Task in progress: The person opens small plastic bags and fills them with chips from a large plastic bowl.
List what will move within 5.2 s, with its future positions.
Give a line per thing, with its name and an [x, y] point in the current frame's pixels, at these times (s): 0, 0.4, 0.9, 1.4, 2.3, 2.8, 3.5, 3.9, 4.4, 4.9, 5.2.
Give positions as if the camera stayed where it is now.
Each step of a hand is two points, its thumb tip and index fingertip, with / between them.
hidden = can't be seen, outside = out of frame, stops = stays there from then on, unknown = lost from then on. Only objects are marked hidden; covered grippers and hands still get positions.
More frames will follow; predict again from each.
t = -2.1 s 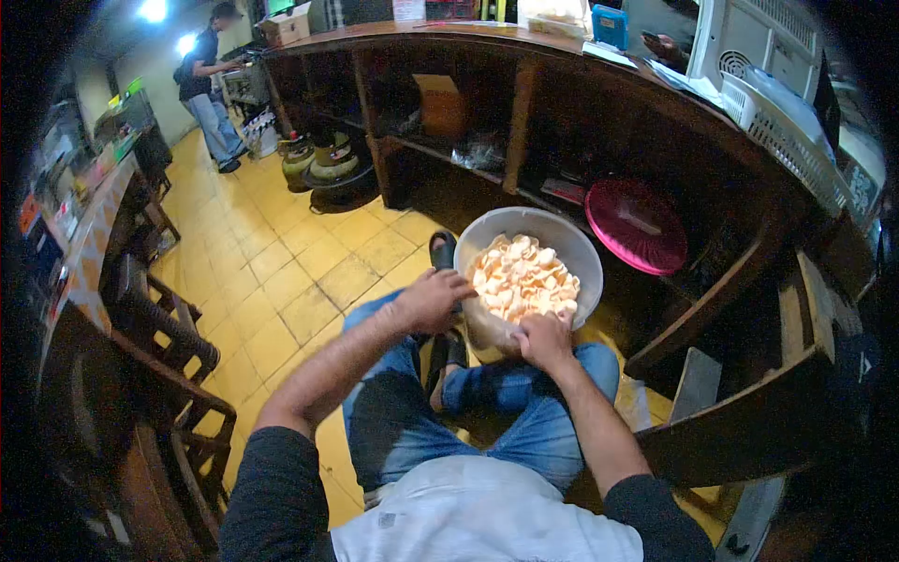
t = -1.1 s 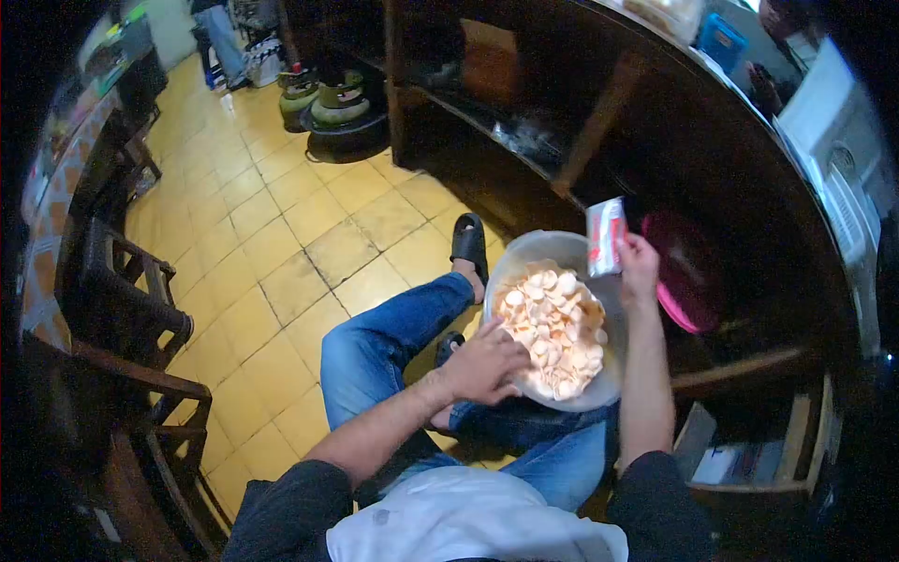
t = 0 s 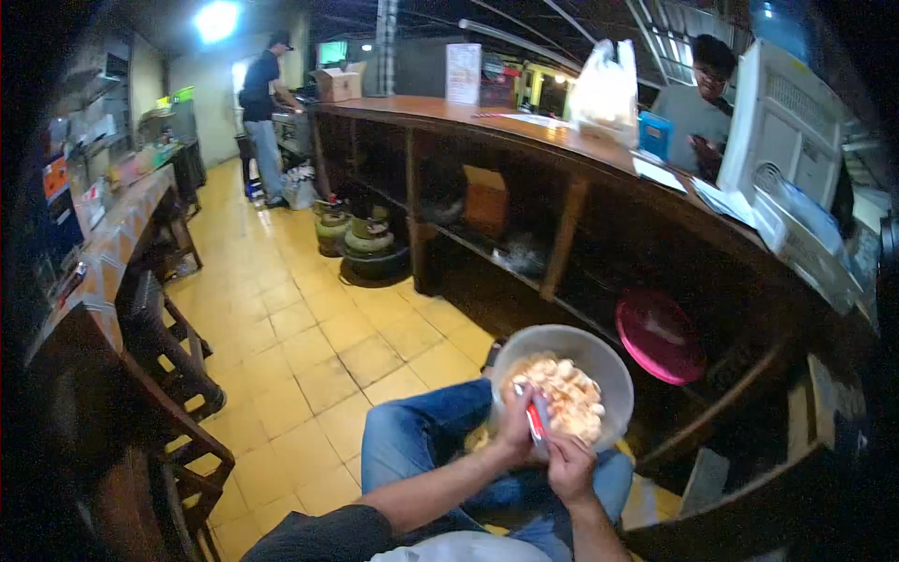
red and white pack of plastic bags: [537, 420] [538, 389] [524, 370] [557, 380] [565, 411] [562, 419] [569, 409] [601, 401] [600, 418] [579, 421] [558, 401]
left hand: [527, 383]/[535, 383] [535, 373]/[542, 372] [527, 358]/[528, 358] [566, 398]/[560, 361] [560, 418]/[562, 406] [559, 421]/[566, 402] [565, 422]/[565, 413] [599, 405]/[599, 388] [602, 429]/[599, 410] [572, 419]/[576, 405] [568, 428]/[567, 413]
right hand: [550, 444]/[549, 436] [565, 406]/[563, 400] [545, 402]/[543, 393] [565, 397]/[569, 401] [569, 417]/[568, 420] [563, 418]/[567, 412] [574, 415]/[576, 413] [598, 393]/[600, 384] [611, 416]/[610, 417] [593, 421]/[590, 410] [580, 422]/[581, 425]

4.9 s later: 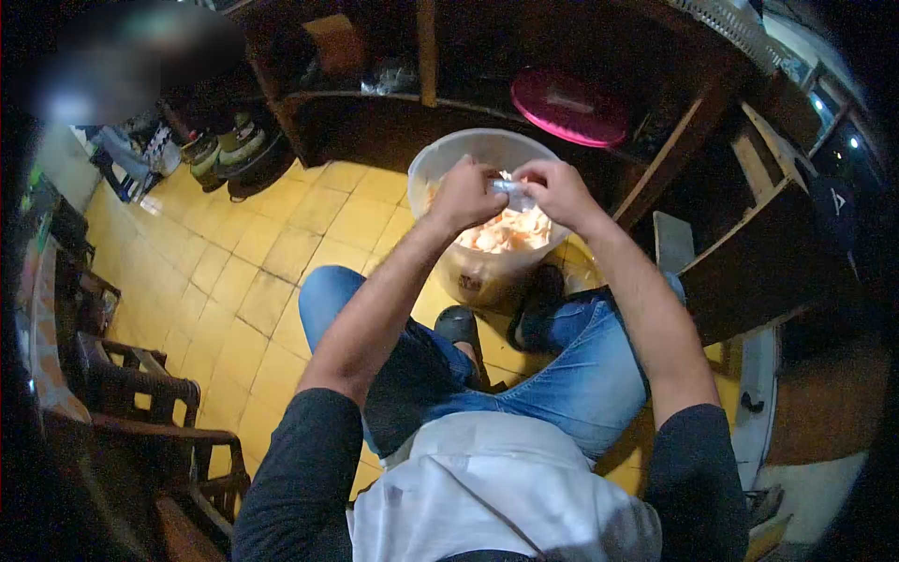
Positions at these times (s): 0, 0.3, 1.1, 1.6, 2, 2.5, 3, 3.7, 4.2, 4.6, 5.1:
red and white pack of plastic bags: [506, 190] [475, 181] [485, 149] [487, 159] [482, 164] [482, 171] [487, 168] [478, 172] [477, 148] stops
small clear plastic bag: hidden hidden hidden hidden hidden hidden [492, 173] [508, 141] [515, 144] [497, 147] [489, 170]
left hand: [498, 194]/[497, 179] [500, 208]/[492, 193] [481, 152]/[479, 140] [475, 165]/[471, 158] [480, 158]/[476, 147] [481, 161]/[474, 158] [475, 162]/[476, 157] [474, 170]/[474, 170] [501, 161]/[505, 172] [468, 166]/[467, 170] [487, 188]/[484, 190]
right hand: [523, 188]/[515, 179] [511, 198]/[514, 203] [494, 147]/[492, 141] [491, 154]/[491, 156] [496, 149]/[494, 148] [486, 156]/[485, 158] [489, 159]/[496, 163] [539, 119]/[535, 122] [548, 121]/[546, 122] [531, 123]/[545, 128] [485, 187]/[496, 168]

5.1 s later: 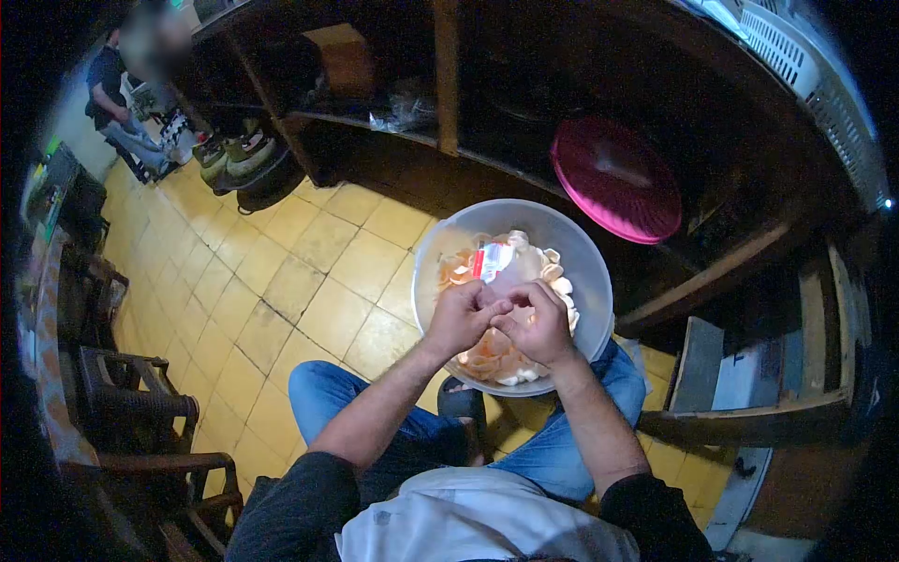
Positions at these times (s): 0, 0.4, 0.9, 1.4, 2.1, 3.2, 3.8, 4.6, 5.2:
small clear plastic bag: [506, 289] [501, 300] [514, 295] [500, 300] [486, 282] [499, 298] [497, 298] [490, 295] [497, 302]
left hand: [499, 308]/[496, 308] [498, 294]/[490, 302] [494, 305]/[492, 298] [494, 293]/[493, 286] [473, 271]/[475, 269] [498, 288]/[509, 281] [492, 283]/[500, 273] [497, 287]/[499, 274] [504, 299]/[505, 297]
right hand: [494, 321]/[513, 297] [510, 304]/[508, 295] [537, 281]/[534, 273] [494, 338]/[502, 330] [525, 378]/[513, 343] [507, 301]/[505, 280] [501, 310]/[512, 273] [504, 305]/[499, 287] [508, 304]/[498, 290]

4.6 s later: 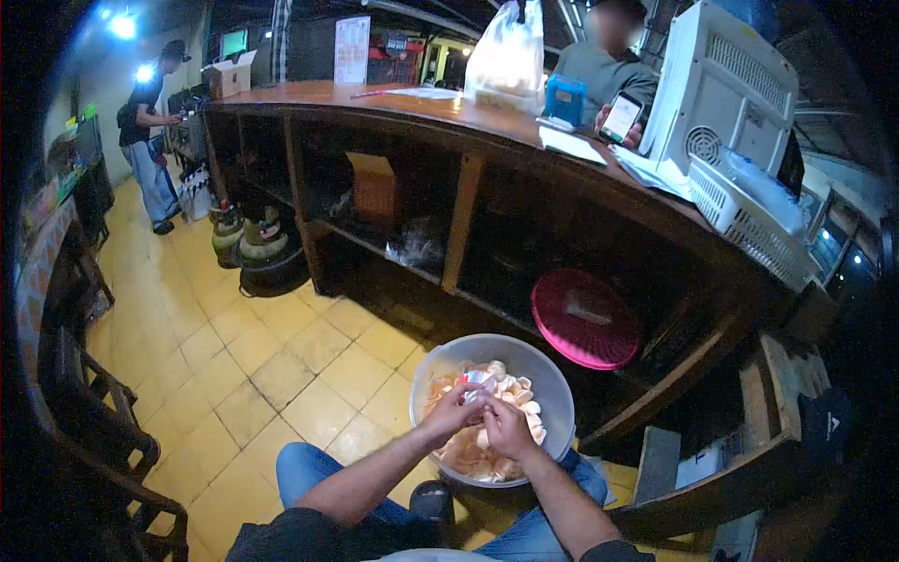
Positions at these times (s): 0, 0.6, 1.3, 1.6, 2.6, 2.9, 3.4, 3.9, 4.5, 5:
large translucent plastic bowl of chips: [492, 409] [492, 409] [492, 409] [492, 409] [492, 409] [492, 409] [492, 409] [492, 409] [492, 409] [473, 412]
left hand: [482, 399]/[484, 390] [486, 409]/[487, 409] [479, 399]/[482, 402] [462, 388]/[464, 387] [477, 397]/[478, 390] [477, 399]/[484, 393] [478, 402]/[484, 402] [479, 400]/[483, 398] [467, 393]/[472, 392] [445, 407]/[456, 398]
right hand: [487, 412]/[484, 399] [489, 414]/[481, 403] [491, 417]/[483, 409] [510, 408]/[513, 388] [488, 408]/[486, 390] [489, 407]/[489, 402] [483, 403]/[487, 398] [481, 413]/[487, 389] [485, 424]/[488, 411] [494, 460]/[496, 450]

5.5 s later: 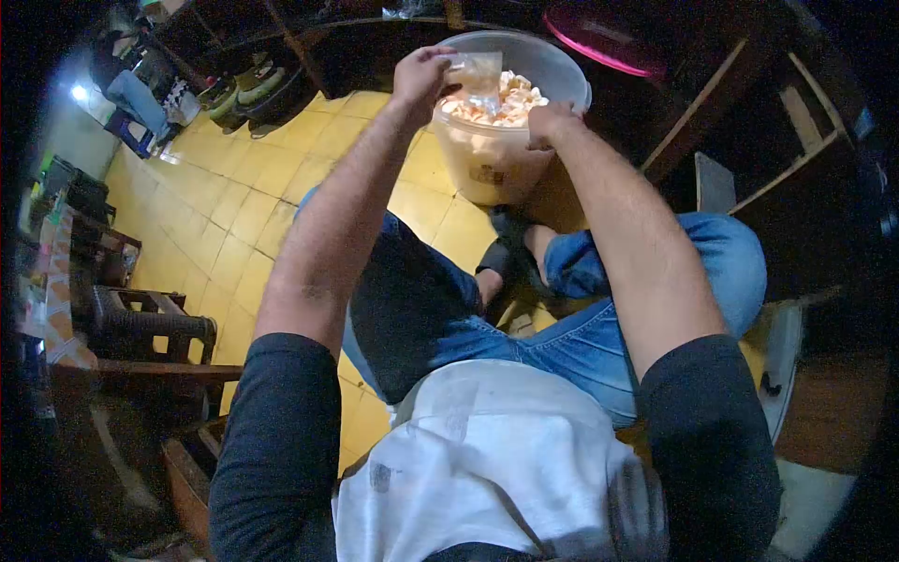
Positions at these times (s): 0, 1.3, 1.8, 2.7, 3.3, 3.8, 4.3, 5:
small clear plastic bag: [475, 79] [497, 124] [488, 107] [496, 117] [473, 93] [482, 106] [479, 105] [493, 102]
left hand: [450, 55]/[455, 51] [479, 98]/[476, 95] [475, 91]/[472, 88] [496, 100]/[491, 102] [453, 81]/[456, 86] [484, 96]/[486, 95] [479, 97]/[479, 94] [490, 103]/[489, 103]
right hand: [528, 152]/[539, 128] [541, 171]/[536, 160] [546, 177]/[549, 173] [512, 123]/[511, 123] [536, 167]/[529, 160] [495, 114]/[489, 94] [499, 87]/[491, 79] [498, 108]/[498, 96]

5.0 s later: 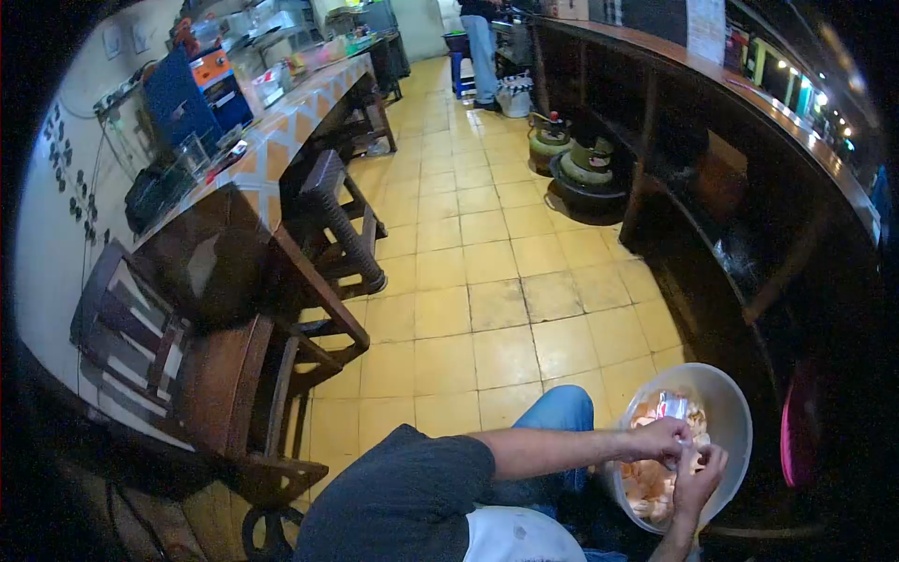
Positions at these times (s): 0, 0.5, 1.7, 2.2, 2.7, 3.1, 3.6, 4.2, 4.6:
small clear plastic bag: [688, 452] [688, 490] [705, 467] [695, 468] [672, 491] [670, 499] [670, 503] [674, 484] [677, 484]
left hand: [686, 452]/[687, 448] [659, 493]/[709, 456] [708, 473]/[726, 447] [730, 457]/[735, 442] [679, 500]/[682, 496] [683, 503]/[680, 509] [679, 512]/[673, 515] [676, 494]/[675, 487] [673, 490]/[675, 481]
right hand: [685, 459]/[694, 453] [703, 477]/[705, 476] [728, 456]/[725, 457] [706, 468]/[725, 450] [727, 463]/[739, 453] [710, 480]/[715, 469] [737, 474]/[742, 471] [746, 487]/[767, 475] [752, 493]/[762, 494]

